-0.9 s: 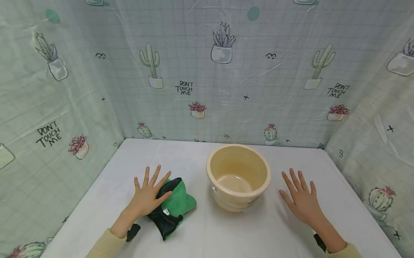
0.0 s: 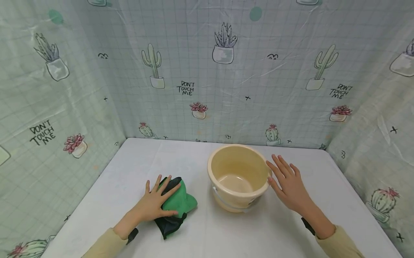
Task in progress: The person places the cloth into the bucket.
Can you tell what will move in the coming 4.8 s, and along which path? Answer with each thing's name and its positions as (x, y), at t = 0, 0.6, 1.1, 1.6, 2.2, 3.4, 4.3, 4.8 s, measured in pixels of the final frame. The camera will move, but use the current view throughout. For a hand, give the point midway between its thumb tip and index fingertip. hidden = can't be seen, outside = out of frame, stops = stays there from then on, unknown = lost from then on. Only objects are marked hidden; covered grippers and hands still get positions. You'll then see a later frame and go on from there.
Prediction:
green and black cloth: (173, 204) (172, 206) (171, 207) (170, 203) (170, 189) (211, 147) (245, 163) (239, 180)
left hand: (177, 199) (184, 204) (183, 204) (182, 200) (179, 185) (214, 146) (248, 159) (238, 160)
right hand: (267, 170) (254, 171) stops

